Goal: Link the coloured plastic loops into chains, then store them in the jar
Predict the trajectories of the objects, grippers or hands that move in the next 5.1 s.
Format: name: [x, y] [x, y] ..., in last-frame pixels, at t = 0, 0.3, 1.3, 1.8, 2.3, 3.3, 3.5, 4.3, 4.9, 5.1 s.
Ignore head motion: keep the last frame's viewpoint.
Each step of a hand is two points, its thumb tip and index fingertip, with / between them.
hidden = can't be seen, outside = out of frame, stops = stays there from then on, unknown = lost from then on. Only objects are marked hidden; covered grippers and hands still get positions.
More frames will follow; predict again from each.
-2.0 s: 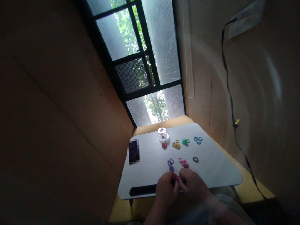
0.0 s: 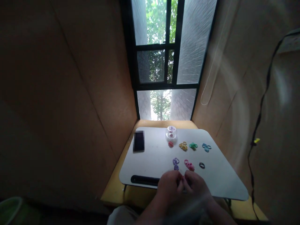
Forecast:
left hand: [181, 181]/[181, 182] [180, 180]/[181, 181] [180, 178]/[182, 177] [180, 178]/[181, 178] [179, 179]/[180, 179] [180, 177]/[180, 177] [180, 177]/[181, 176] [160, 158]/[160, 154] [140, 141]/[134, 137] [141, 140]/[134, 137]

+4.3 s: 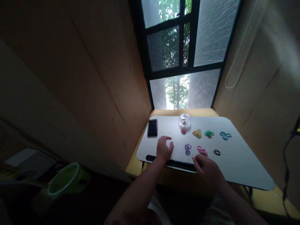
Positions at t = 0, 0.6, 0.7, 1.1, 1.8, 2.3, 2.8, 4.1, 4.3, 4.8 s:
left hand: [172, 143]/[171, 139] [153, 128]/[147, 124] [154, 127]/[147, 124] [155, 131]/[153, 130] [154, 131]/[152, 133] [155, 128]/[154, 132] [160, 132]/[159, 129] [190, 158]/[189, 158] stops

